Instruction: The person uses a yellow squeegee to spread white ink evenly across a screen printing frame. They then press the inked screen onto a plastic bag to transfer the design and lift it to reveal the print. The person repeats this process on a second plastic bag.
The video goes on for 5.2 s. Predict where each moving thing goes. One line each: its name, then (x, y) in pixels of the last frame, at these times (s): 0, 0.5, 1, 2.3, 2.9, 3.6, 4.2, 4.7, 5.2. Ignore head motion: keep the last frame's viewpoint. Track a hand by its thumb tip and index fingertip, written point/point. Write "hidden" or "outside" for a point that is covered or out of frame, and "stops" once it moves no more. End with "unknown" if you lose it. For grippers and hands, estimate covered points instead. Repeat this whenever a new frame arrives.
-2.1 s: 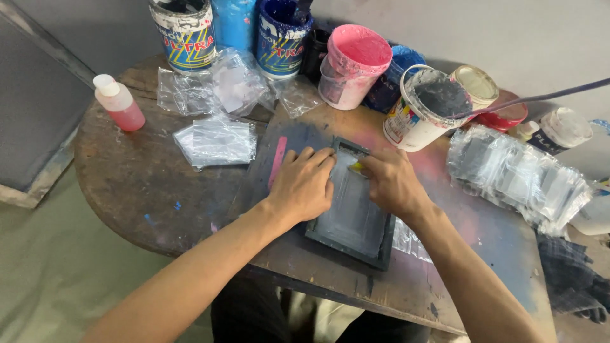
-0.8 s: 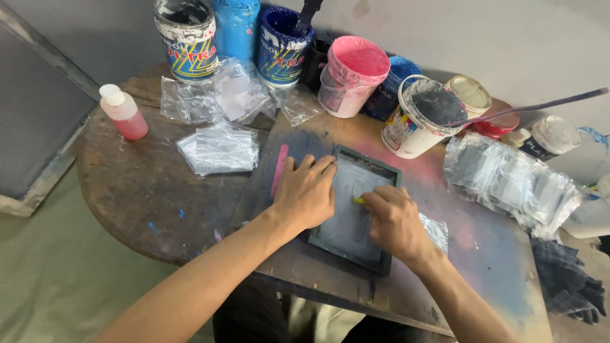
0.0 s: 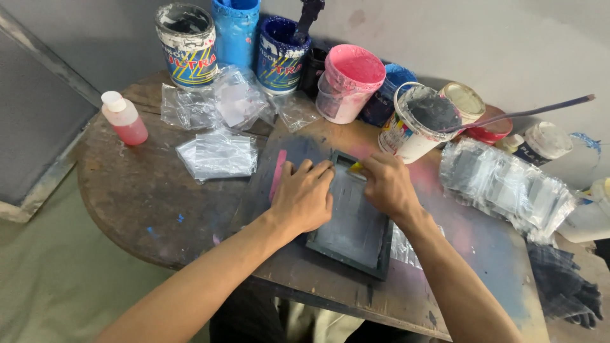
yellow squeegee: (356, 169) (342, 218) (372, 188) (357, 173) (343, 239) (355, 196) (357, 230) (356, 195) (357, 228)
right hand: (362, 168)/(361, 169) (351, 216)/(346, 223) (380, 189)/(377, 186) (363, 171)/(361, 174) (353, 237)/(347, 245) (365, 198)/(359, 202) (370, 233)/(363, 229) (362, 195)/(358, 198) (361, 229)/(356, 230)

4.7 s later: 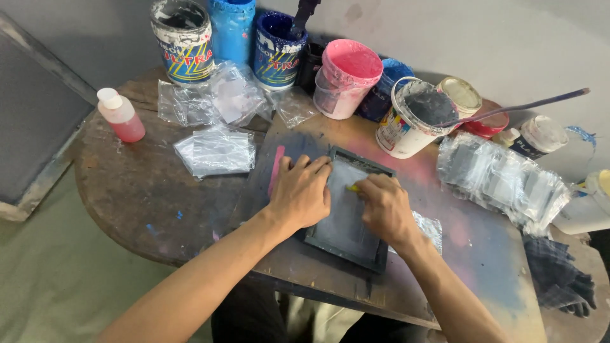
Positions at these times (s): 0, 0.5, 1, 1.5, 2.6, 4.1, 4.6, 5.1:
yellow squeegee: (354, 189) (356, 221) (363, 191) (354, 240) (343, 230) (391, 223) stops
left hand: (322, 185)/(329, 170) (321, 187)/(330, 168) (320, 186)/(328, 169) (321, 187)/(327, 166) (321, 186)/(329, 169) (332, 186)/(316, 181) (329, 190)/(315, 182) (331, 190)/(319, 190)
right hand: (360, 188)/(356, 191) (359, 221)/(354, 222) (372, 194)/(368, 193) (367, 241)/(359, 236) (352, 230)/(346, 231) (409, 242)/(409, 209) stops

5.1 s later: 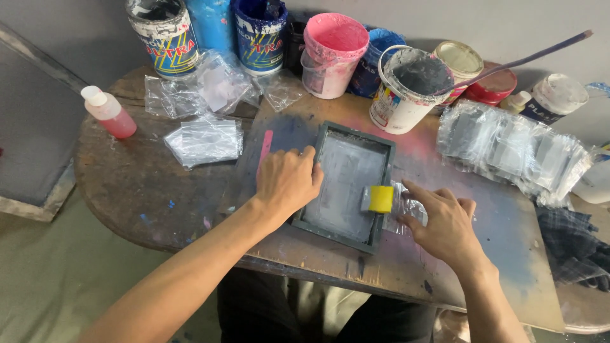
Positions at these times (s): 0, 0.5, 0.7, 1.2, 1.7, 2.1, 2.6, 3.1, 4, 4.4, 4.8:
small dark screen printing frame: (346, 187) (347, 183) (347, 183) (349, 182) (331, 166) (300, 158) (307, 175) stops
left hand: (317, 169)/(305, 170) (316, 167)/(308, 164) (316, 167)/(308, 163) (316, 163)/(306, 159) (295, 147)/(284, 148) (263, 137)/(256, 135) (276, 152)/(268, 148) (275, 151)/(267, 148) (275, 153)/(265, 150) (275, 154)/(264, 149) (276, 153)/(266, 140)
right hand: (402, 220)/(403, 184) (403, 220)/(404, 182) (403, 220)/(403, 183) (403, 220)/(403, 184) (403, 221)/(404, 184) (403, 220)/(405, 184) (403, 220)/(405, 184) (402, 220)/(406, 186) (404, 219)/(403, 185) (405, 218)/(404, 189) (397, 203)/(396, 192)

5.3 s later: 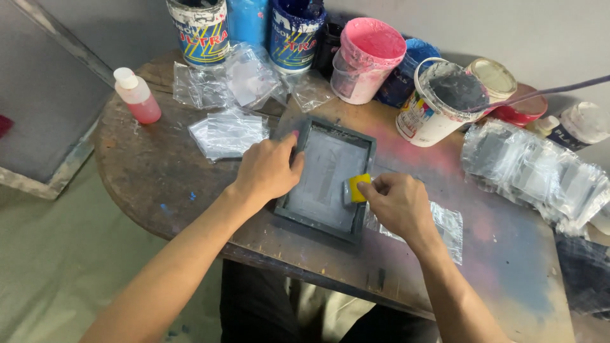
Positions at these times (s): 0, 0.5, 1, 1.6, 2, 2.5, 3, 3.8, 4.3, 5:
yellow squeegee: (357, 189) (329, 148) (323, 151) (298, 195) (321, 146) (314, 147) (298, 199) (287, 175) (327, 152) (297, 192)
left hand: (303, 156)/(293, 150) (302, 155)/(300, 135) (300, 150)/(301, 143) (296, 153)/(301, 145) (295, 153)/(300, 143) (294, 151)/(299, 141) (297, 153)/(299, 150) (293, 152)/(302, 140) stops
right hand: (361, 186)/(372, 197) (344, 148)/(348, 144) (341, 158)/(340, 158) (329, 197)/(326, 208) (346, 151)/(347, 143) (334, 155)/(335, 152) (322, 202)/(322, 206) (313, 182)/(312, 183) (350, 153)/(350, 146) (330, 198)/(328, 198)

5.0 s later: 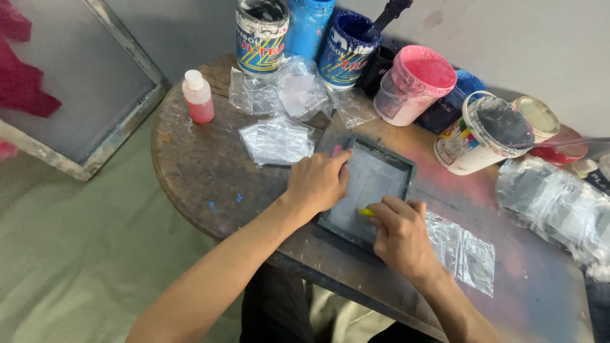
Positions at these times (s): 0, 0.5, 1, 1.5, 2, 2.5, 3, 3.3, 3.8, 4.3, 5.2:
yellow squeegee: (366, 212) (386, 163) (362, 185) (398, 190) (383, 171) (374, 224) (389, 164) (375, 196) (402, 173) (388, 191) (383, 167)
right hand: (371, 216)/(369, 216) (386, 165)/(387, 159) (365, 197)/(363, 196) (388, 190)/(390, 190) (378, 175)/(378, 171) (376, 225)/(365, 225) (384, 168)/(384, 165) (372, 204)/(371, 204) (398, 174)/(401, 169) (386, 195)/(385, 194) (378, 170)/(378, 164)

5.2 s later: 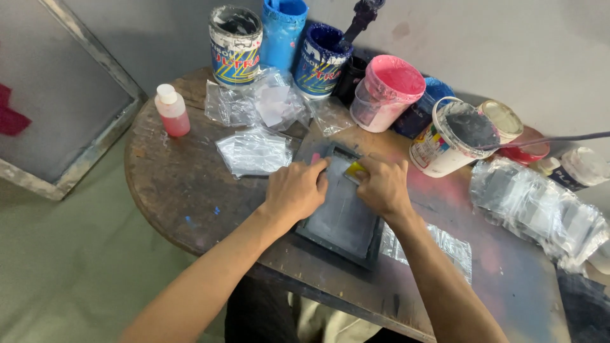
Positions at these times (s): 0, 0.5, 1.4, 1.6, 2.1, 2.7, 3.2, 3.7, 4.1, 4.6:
yellow squeegee: (355, 171) (342, 229) (395, 221) (411, 218) stops
small dark screen printing frame: (343, 206) (344, 205) (345, 208) (347, 206) (348, 204) (352, 202) (354, 200) (358, 195) (408, 221) (527, 297)
left hand: (323, 175)/(327, 167) (322, 179)/(327, 173) (329, 180)/(320, 165) (327, 180)/(318, 170) (327, 177)/(320, 168) (329, 175)/(321, 164) (327, 173)/(321, 164) (329, 166)/(319, 158) (377, 186)/(361, 197) (498, 266)/(478, 265)
right hand: (357, 174)/(356, 168) (341, 224)/(340, 226) (379, 205)/(387, 194) (409, 205)/(409, 190) (403, 239)/(401, 219) (403, 239)/(401, 220) (404, 240)/(401, 219) (405, 240)/(408, 216) (472, 247)/(454, 235) (577, 326)/(570, 314)

